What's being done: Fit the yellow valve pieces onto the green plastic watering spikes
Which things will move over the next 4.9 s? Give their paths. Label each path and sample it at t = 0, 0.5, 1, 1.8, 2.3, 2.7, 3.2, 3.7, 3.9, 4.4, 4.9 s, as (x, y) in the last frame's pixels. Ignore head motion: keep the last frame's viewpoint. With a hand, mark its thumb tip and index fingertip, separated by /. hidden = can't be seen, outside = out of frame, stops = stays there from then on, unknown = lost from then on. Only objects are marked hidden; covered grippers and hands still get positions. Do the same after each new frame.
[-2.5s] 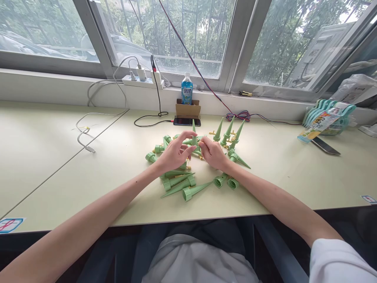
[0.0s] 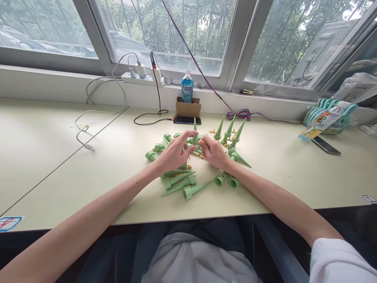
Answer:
green plastic watering spike: (196, 137) (196, 137) (195, 137) (195, 141) (193, 138) (192, 139) (193, 142) stops
left hand: (196, 147)/(199, 136) (196, 147)/(199, 136) (195, 148)/(198, 137) (193, 149)/(200, 136) (197, 146)/(194, 124) (198, 147)/(197, 143) (197, 148)/(198, 144) (199, 151)/(197, 149) (199, 152)/(196, 150) (197, 150)/(197, 145) (196, 150)/(202, 141)
right hand: (199, 141)/(203, 149) (199, 141)/(203, 148) (199, 142)/(204, 149) (198, 141)/(202, 152) (196, 144)/(202, 151) (194, 149)/(203, 152) (195, 148)/(205, 153) (198, 146)/(206, 156) (198, 145)/(208, 155) (197, 145)/(204, 153) (197, 146)/(203, 155)

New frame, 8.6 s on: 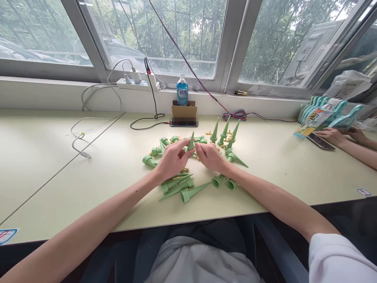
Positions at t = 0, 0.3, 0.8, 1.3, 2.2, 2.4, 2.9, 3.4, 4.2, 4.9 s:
left hand: (193, 151)/(197, 145) (196, 151)/(197, 146) (197, 149)/(198, 148) (195, 152)/(197, 149) (195, 152)/(196, 148) (195, 151)/(197, 148) (198, 150)/(198, 151) (197, 147)/(193, 153) (194, 143)/(194, 152) (194, 143)/(190, 155)
right hand: (195, 145)/(203, 155) (196, 146)/(203, 156) (195, 147)/(201, 157) (194, 145)/(202, 156) (194, 145)/(202, 157) (194, 146)/(202, 157) (195, 148)/(201, 158) (191, 150)/(197, 160) (190, 154)/(200, 160) (189, 154)/(197, 160)

